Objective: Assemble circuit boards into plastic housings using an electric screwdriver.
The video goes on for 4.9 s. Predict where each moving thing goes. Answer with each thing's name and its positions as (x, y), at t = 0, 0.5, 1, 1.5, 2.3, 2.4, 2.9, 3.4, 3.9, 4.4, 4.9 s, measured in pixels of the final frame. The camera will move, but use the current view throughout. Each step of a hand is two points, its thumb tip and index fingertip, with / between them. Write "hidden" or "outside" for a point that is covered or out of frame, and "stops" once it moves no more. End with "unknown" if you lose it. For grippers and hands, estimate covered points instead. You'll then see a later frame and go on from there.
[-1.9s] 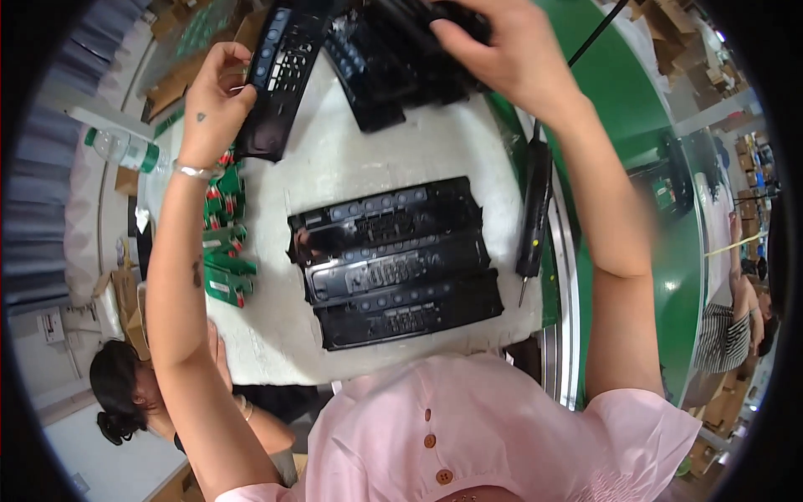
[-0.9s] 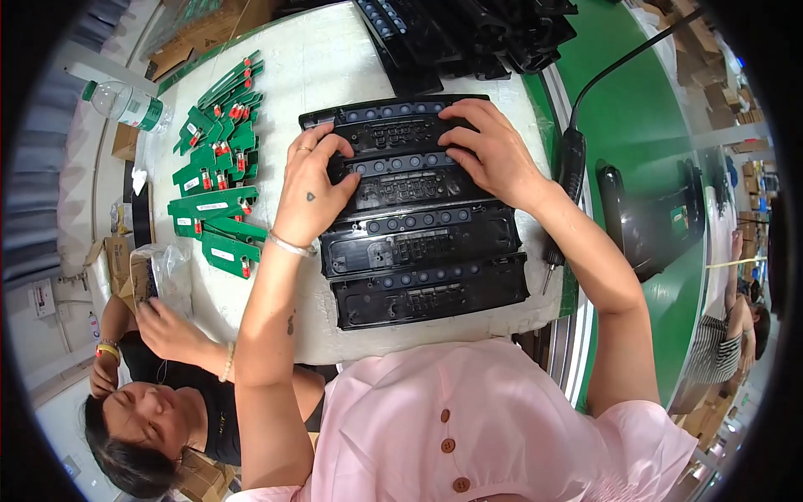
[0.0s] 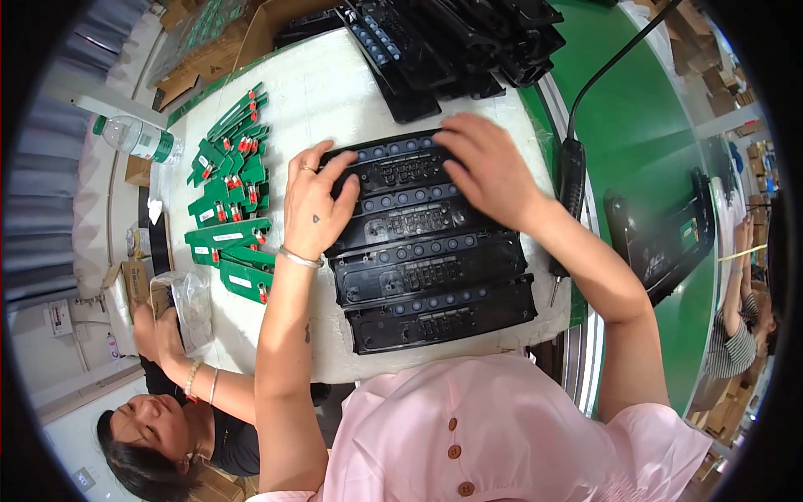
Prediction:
black plastic housing: (399, 166) (406, 163) (421, 159) (399, 163) stops
green circuit board: (228, 236) (228, 236) (228, 236) (228, 236) (228, 236) (228, 236) (228, 236) (206, 238) (236, 279) (238, 291) (278, 290)
left hand: (349, 181)/(351, 156) (371, 177)/(368, 153) (372, 183)/(373, 154) (343, 212)/(335, 182) (391, 325)/(374, 297) (377, 324)/(356, 297) (309, 332)/(283, 316) (313, 327)/(285, 310) (248, 335)/(247, 308) (246, 333)/(248, 308) (253, 285)/(265, 251)
right hand: (455, 163)/(447, 133) (418, 186)/(407, 156) (396, 194)/(371, 169) (492, 203)/(480, 171) (380, 287)/(353, 270) (336, 267)/(308, 250) (205, 226)/(206, 218) (196, 230)/(196, 220) (240, 278)/(233, 260) (254, 297)/(235, 272) (303, 313)/(289, 288)

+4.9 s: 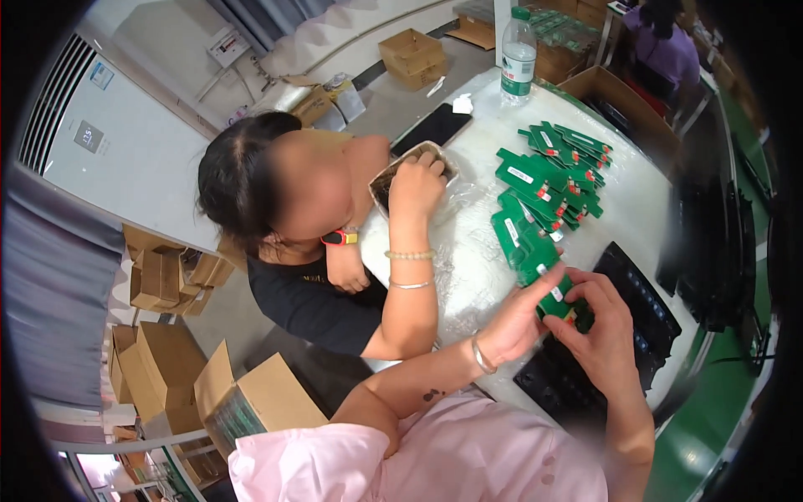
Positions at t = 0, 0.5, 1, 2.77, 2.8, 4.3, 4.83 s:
green circuit board: (550, 284) (669, 287) (637, 293) stops
green circuit board: hidden (561, 310) (583, 259) (565, 263) (565, 262) (614, 328) (612, 327)
left hand: (555, 266)/(562, 252) (588, 309)/(595, 288) (600, 263)/(608, 245) (579, 278)/(595, 246) (578, 278)/(596, 246) (600, 260)/(600, 245) (597, 255)/(596, 241)
right hand: (559, 318)/(579, 297) (665, 321)/(677, 298) (642, 320)/(651, 301) (652, 324)/(658, 311) (653, 324)/(660, 312) (626, 359)/(636, 341) (631, 363)/(637, 346)

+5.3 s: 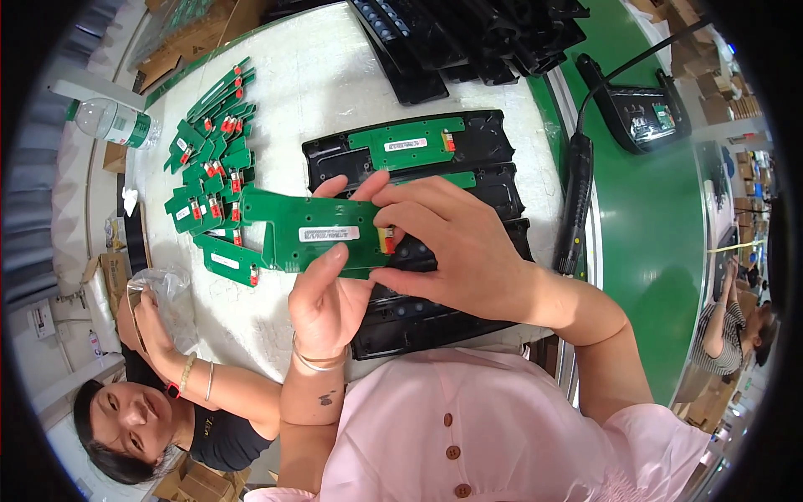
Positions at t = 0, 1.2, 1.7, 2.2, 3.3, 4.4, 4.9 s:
green circuit board: (327, 233) (427, 261) (431, 254) (424, 256) stops
right hand: (394, 265)/(395, 230) (472, 280)/(461, 252) (480, 264)/(470, 251) (471, 310)/(467, 285) (490, 325)/(481, 306) (493, 321)/(487, 308) (512, 309)/(509, 292)

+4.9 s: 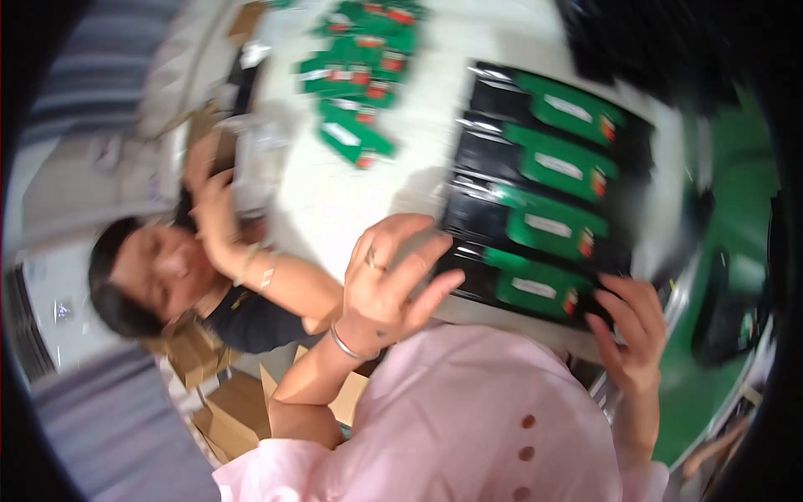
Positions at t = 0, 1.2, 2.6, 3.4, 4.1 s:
black electric screwdriver: (684, 245) (669, 249) (748, 350) (763, 291) (622, 12)
left hand: (437, 267)/(428, 237) (292, 31)/(296, 29) (563, 189)/(576, 191) (589, 172)/(616, 199) (505, 109)/(523, 115)
right hand: (593, 314)/(603, 293) (659, 211)/(697, 201) (722, 298)/(746, 279) unknown

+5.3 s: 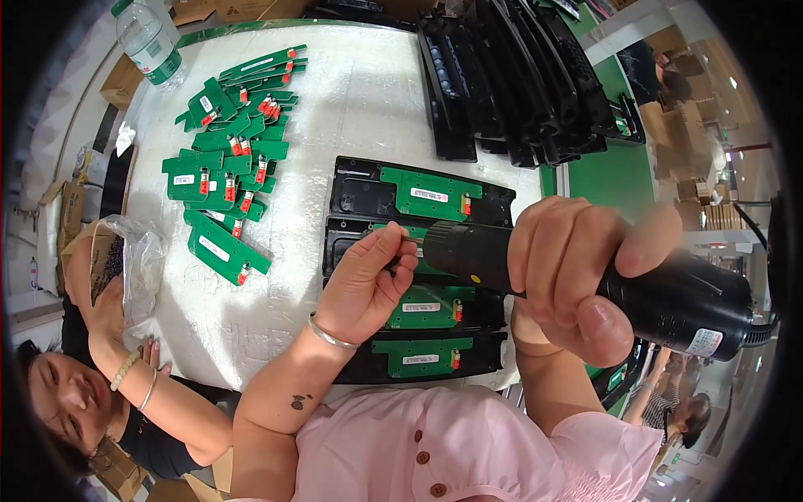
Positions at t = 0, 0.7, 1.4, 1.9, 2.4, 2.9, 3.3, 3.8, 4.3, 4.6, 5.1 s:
black electric screwdriver: (587, 281) (520, 110) (501, 97) (604, 274) (574, 237) (477, 105) (448, 87) (589, 239) (533, 184) (515, 155) (498, 152)
handful of small black screws: (393, 266) hidden hidden hidden (404, 264) (402, 267) (404, 268) (406, 269) (408, 271) (406, 278) (408, 279)
left hand: (380, 226)/(398, 232) (407, 239)/(422, 247) (395, 238)/(407, 232) (388, 235)/(406, 233) (389, 234)/(423, 222) (400, 233)/(419, 236) (404, 243)/(419, 233) (375, 229)/(391, 219) (400, 233)/(437, 241) (404, 245)/(434, 248) (407, 242)/(430, 254)
right hand: (588, 309)/(636, 251) (484, 99)/(491, 74) (460, 97)/(470, 83) (608, 305)/(654, 249) (566, 257)/(596, 177) (430, 104)/(438, 72) (397, 99)/(407, 83) (608, 237)/(640, 158) (491, 178)/(523, 132) (472, 151)/(480, 116) (443, 155)/(456, 134)

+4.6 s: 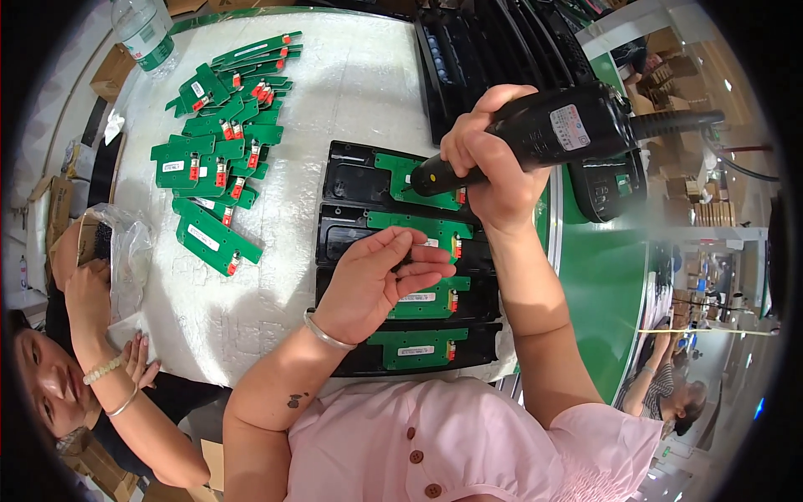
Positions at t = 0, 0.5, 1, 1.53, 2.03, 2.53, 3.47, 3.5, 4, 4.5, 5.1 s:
black electric screwdriver: (518, 141) (501, 137) (612, 263) (610, 296) (549, 165) (537, 156) (575, 156) (570, 151) (547, 135) (629, 306) (577, 155)
handful of small black screws: (403, 266) (406, 266) (412, 273) (418, 279) (423, 286) (421, 282) (416, 276) (417, 276) hidden hidden (406, 274)
left hand: (401, 232)/(431, 235) (405, 228)/(428, 241) (397, 230)/(408, 221) (400, 242)/(419, 242) (424, 252)/(451, 252) (421, 252)/(435, 243) (414, 243)/(446, 244) (416, 244)/(446, 245) (416, 252)/(429, 247) (400, 245)/(416, 241) (406, 240)/(439, 241)
right hand: (476, 135)/(484, 101) (446, 139)/(460, 118) (631, 287)/(670, 227) (640, 335)/(680, 281) (514, 151)/(530, 125) (490, 153)/(505, 135) (542, 142)/(559, 120) (540, 139)/(554, 116) (507, 129)/(519, 115) (633, 343)/(674, 292) (542, 142)/(564, 118)

